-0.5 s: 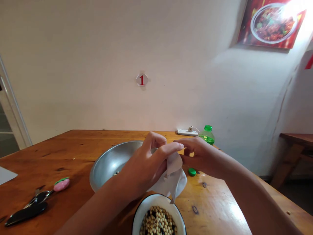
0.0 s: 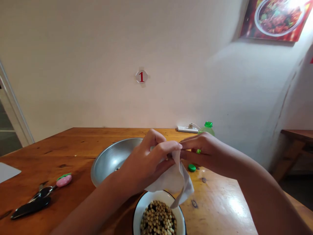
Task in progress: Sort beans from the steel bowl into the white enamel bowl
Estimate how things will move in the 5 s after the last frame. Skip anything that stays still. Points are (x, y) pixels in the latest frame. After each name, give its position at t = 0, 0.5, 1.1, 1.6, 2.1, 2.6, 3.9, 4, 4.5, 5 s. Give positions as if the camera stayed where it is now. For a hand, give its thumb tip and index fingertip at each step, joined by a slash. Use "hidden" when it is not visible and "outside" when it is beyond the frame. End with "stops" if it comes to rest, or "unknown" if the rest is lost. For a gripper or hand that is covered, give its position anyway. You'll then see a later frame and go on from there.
white paper tissue: (176, 178) (171, 175) (175, 171) (175, 171) (174, 174) (169, 173) (182, 151) (183, 148) (195, 141) (196, 142)
left hand: (171, 155)/(179, 146) (165, 151)/(180, 139) (164, 147)/(171, 140) (166, 145)/(172, 141) (167, 147)/(171, 141) (169, 147)/(175, 138) unknown
right hand: (176, 156)/(176, 166) (162, 155)/(166, 157) (164, 142)/(166, 151) (169, 142)/(175, 152) (173, 142)/(177, 151) (172, 146)/(176, 155) (190, 120)/(189, 130) (193, 118)/(191, 128) (209, 108)/(204, 120) (209, 108)/(207, 118)

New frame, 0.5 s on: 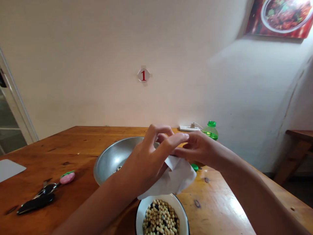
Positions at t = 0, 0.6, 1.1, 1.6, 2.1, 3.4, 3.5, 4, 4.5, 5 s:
white paper tissue: (175, 175) (180, 170) (179, 171) (179, 174) (173, 172) (185, 151) (187, 147) (200, 140) (200, 142) (192, 147)
left hand: (168, 150)/(185, 138) (167, 146)/(175, 139) (169, 144)/(176, 140) (171, 146)/(176, 140) (173, 146)/(180, 137) unknown
right hand: (166, 154)/(169, 157) (168, 141)/(170, 151) (173, 141)/(179, 151) (178, 141)/(181, 150) (176, 145)/(180, 155) (195, 119)/(193, 129) (198, 117)/(195, 127) (214, 107)/(209, 119) (215, 107)/(212, 117) (205, 112)/(202, 124)

